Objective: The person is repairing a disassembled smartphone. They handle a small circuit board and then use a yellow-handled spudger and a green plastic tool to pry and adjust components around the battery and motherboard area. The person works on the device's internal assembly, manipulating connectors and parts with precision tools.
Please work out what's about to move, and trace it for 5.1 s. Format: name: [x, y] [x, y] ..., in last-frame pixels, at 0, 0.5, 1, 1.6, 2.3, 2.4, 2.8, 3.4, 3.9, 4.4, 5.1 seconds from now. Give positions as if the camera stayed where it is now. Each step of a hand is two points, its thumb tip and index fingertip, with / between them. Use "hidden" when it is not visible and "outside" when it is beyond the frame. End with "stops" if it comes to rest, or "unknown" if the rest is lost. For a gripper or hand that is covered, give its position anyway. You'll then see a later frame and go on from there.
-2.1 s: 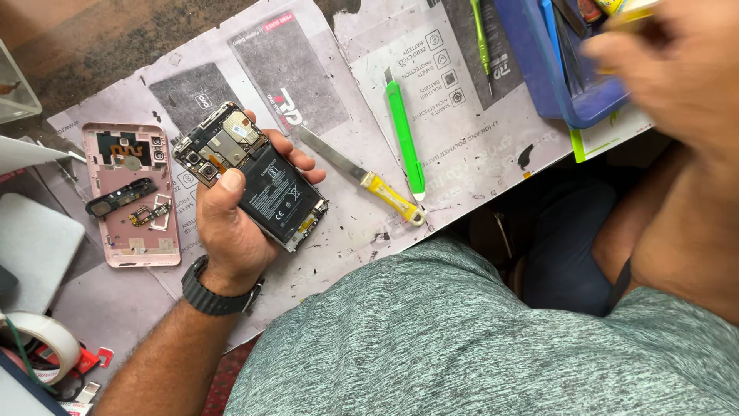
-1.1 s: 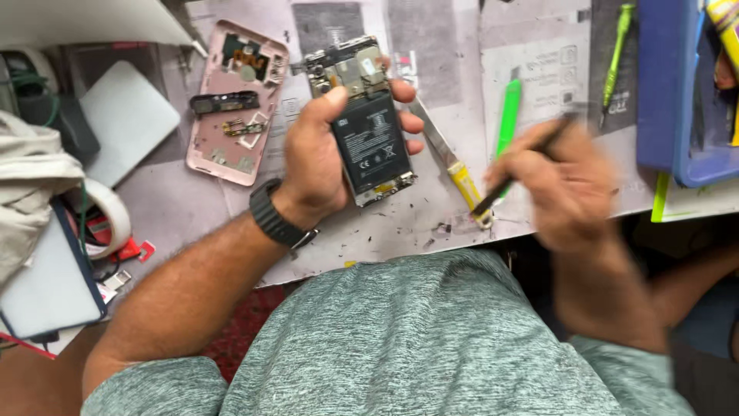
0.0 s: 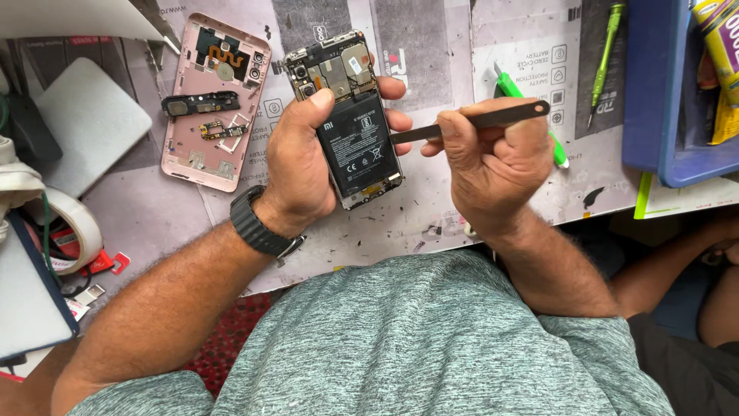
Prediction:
opened smartphone with black battery: [344, 120] [347, 123] [345, 126] [344, 119] [346, 123] [346, 125] [349, 127] [339, 120] [343, 119] [353, 120] [340, 97]
flat metal pry strip: [471, 121] [490, 96] [533, 161] [477, 136] [458, 147] [461, 147] [480, 135] [438, 222] [422, 230] [408, 236] [398, 227]
left hand: [321, 92]/[377, 74] [337, 101]/[380, 85] [330, 100]/[383, 92] [314, 90]/[379, 71] [329, 104]/[383, 85] [328, 102]/[384, 84] [323, 98]/[389, 87] [306, 86]/[384, 92] [310, 87]/[382, 93] [335, 96]/[392, 88] [321, 83]/[381, 77]
right hand: [451, 120]/[469, 118] [461, 110]/[545, 29] [514, 135]/[509, 111] [434, 122]/[440, 111] [416, 129]/[427, 125] [418, 131]/[429, 124] [433, 135]/[442, 119] [391, 212]/[398, 205] [375, 222]/[376, 215] [384, 222]/[375, 206] [377, 215]/[377, 208]

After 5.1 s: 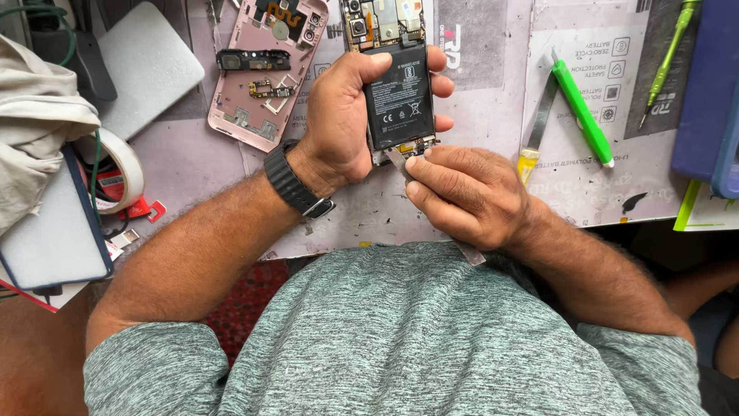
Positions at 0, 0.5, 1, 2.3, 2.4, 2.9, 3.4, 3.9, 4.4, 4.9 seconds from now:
opened smartphone with black battery: [391, 72] [389, 74] [388, 78] [397, 84] [399, 84] [409, 93] stops
flat metal pry strip: [436, 208] [429, 206] [442, 205] [535, 154] [533, 149] [527, 145] [510, 141] [503, 128] [520, 122] [535, 114]
left hand: [375, 54]/[435, 55] [374, 55]/[433, 55] [372, 58]/[434, 55] [391, 78]/[439, 46] [393, 81]/[442, 49] [405, 96]/[446, 62] [407, 98]/[447, 67] [411, 101]/[449, 78] [406, 95]/[453, 60] [393, 86]/[446, 58]
right hand: [416, 194]/[418, 186] [412, 198]/[418, 191] [414, 185]/[414, 177] [483, 142]/[475, 128] [480, 140]/[471, 124] [469, 132]/[477, 123] [461, 123]/[473, 126] [459, 118]/[470, 120] [470, 125]/[479, 123] [473, 130]/[485, 121]

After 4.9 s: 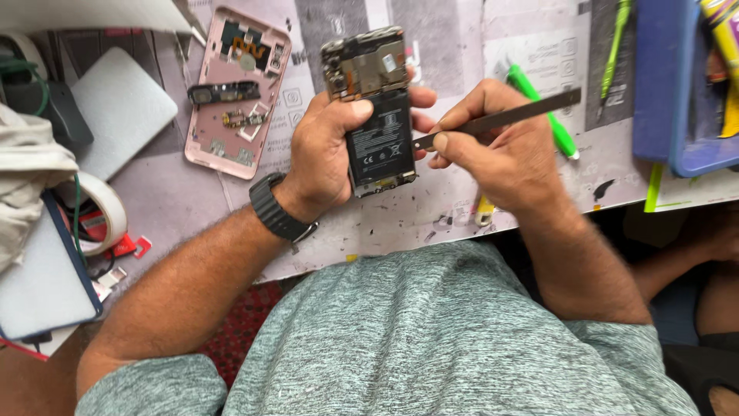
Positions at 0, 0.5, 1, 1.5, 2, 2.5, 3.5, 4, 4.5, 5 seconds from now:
opened smartphone with black battery: [372, 112] [376, 115] [356, 102] [367, 108] [367, 106] [364, 100] [371, 112] [368, 110] [373, 111] [365, 108]
flat metal pry strip: [497, 119] [510, 171] [422, 228] [433, 212] [427, 220] [409, 226] [437, 220] [450, 208] [445, 211] [451, 199]
left hand: [357, 103]/[406, 72] [361, 87]/[411, 84] [335, 81]/[389, 82] [345, 85]/[392, 85] [347, 86]/[384, 75] [343, 82]/[379, 73] [349, 88]/[389, 85] [344, 84]/[396, 94] [352, 87]/[398, 91] [347, 79]/[396, 63]
right hand: [440, 138]/[450, 128] [445, 155]/[455, 138] [390, 209]/[388, 198] [385, 199]/[390, 192] [382, 194]/[380, 193] [382, 217]/[383, 205] [391, 201]/[390, 200] [394, 194]/[404, 192] [387, 195]/[391, 193] [390, 180]/[393, 172]

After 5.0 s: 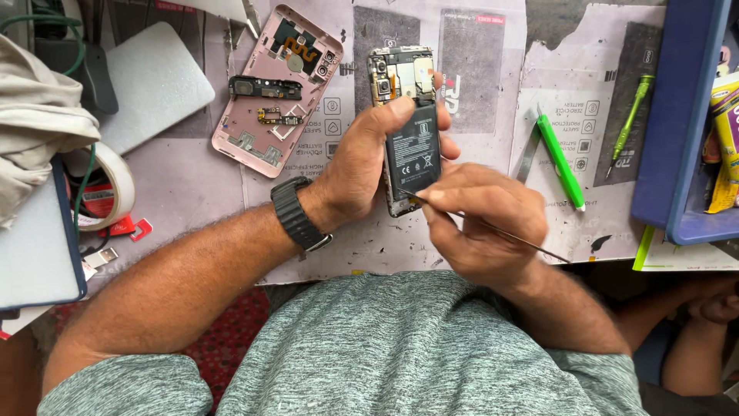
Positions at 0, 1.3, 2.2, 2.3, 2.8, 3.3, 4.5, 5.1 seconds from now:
opened smartphone with black battery: [408, 131] [397, 129] [399, 130] [398, 131] [398, 131] [394, 127] [388, 125] [386, 126]
flat metal pry strip: [490, 226] [452, 232] [471, 231] [475, 232] [470, 226] [457, 237] [436, 259] [440, 263]
left hand: [400, 101]/[441, 93] [394, 120]/[432, 113] [395, 119]/[419, 86] [395, 122]/[415, 81] [398, 124]/[415, 78] [390, 118]/[420, 110] [393, 120]/[407, 94] [390, 118]/[407, 101]
right hand: [429, 201]/[439, 194] [408, 204]/[422, 197] [427, 202]/[445, 197] [429, 206]/[446, 198] [421, 209]/[434, 199] [413, 207]/[430, 203] [420, 217]/[421, 215] [417, 230]/[422, 224]

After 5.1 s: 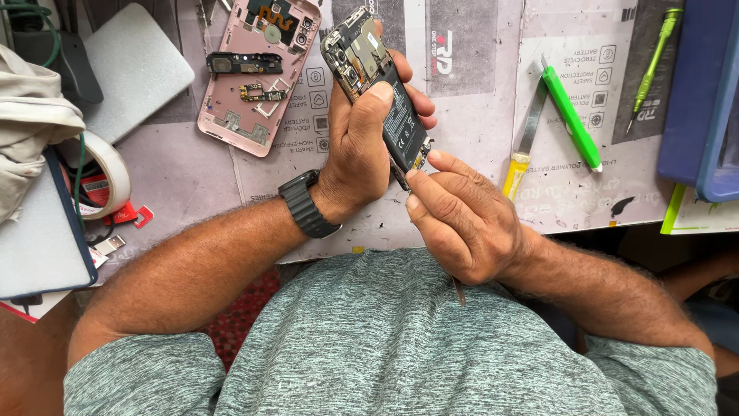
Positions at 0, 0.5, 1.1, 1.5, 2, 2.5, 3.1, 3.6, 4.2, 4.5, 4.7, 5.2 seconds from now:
opened smartphone with black battery: [378, 97] [375, 100] [383, 98] [385, 100] [385, 98] [387, 98] [395, 98] [389, 95] [382, 92] [388, 93] [389, 92] [395, 96]
flat metal pry strip: [439, 245] [475, 241] [492, 208] [494, 197] [484, 197] [474, 200] [461, 214] [445, 225] [492, 193] [516, 177] [508, 169] [493, 174]
left hand: [380, 88]/[400, 67] [370, 78]/[399, 66] [375, 69]/[424, 72] [373, 67]/[427, 74] [368, 63]/[429, 59] [370, 65]/[428, 71] [376, 64]/[430, 75] [370, 64]/[427, 84] [361, 60]/[425, 74] [366, 63]/[434, 61] [371, 66]/[438, 64] [380, 74]/[435, 48]
right hand: [415, 210]/[418, 203] [427, 197]/[442, 196] [439, 189]/[442, 182] [439, 183]/[442, 178] [428, 183]/[437, 176] [419, 189]/[421, 181] [415, 190]/[421, 187] [418, 204]/[417, 193] [437, 200]/[446, 194] [459, 152]/[471, 146] [456, 145]/[466, 139] [446, 133]/[461, 128]

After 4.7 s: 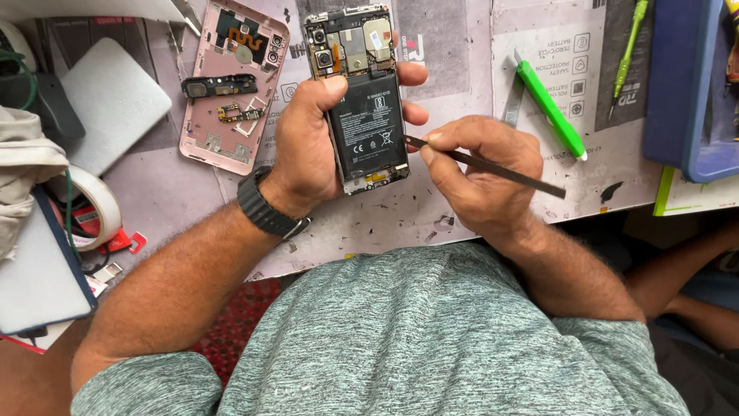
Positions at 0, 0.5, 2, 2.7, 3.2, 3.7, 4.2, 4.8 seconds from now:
flat metal pry strip: [485, 166] [468, 174] [480, 167] [473, 182] [444, 197] [444, 194] [479, 175] [530, 181]
left hand: [334, 77]/[405, 66] [342, 85]/[399, 51] [326, 69]/[391, 40] [320, 70]/[385, 44] [329, 85]/[382, 44] [326, 83]/[382, 45] [327, 82]/[388, 49] [324, 62]/[395, 53]
right hand: [432, 146]/[440, 140] [418, 136]/[430, 131] [435, 138]/[442, 128] [430, 147]/[443, 141] [417, 150]/[423, 149] [417, 152]/[424, 151] [433, 147]/[446, 145] [475, 152]/[496, 141]

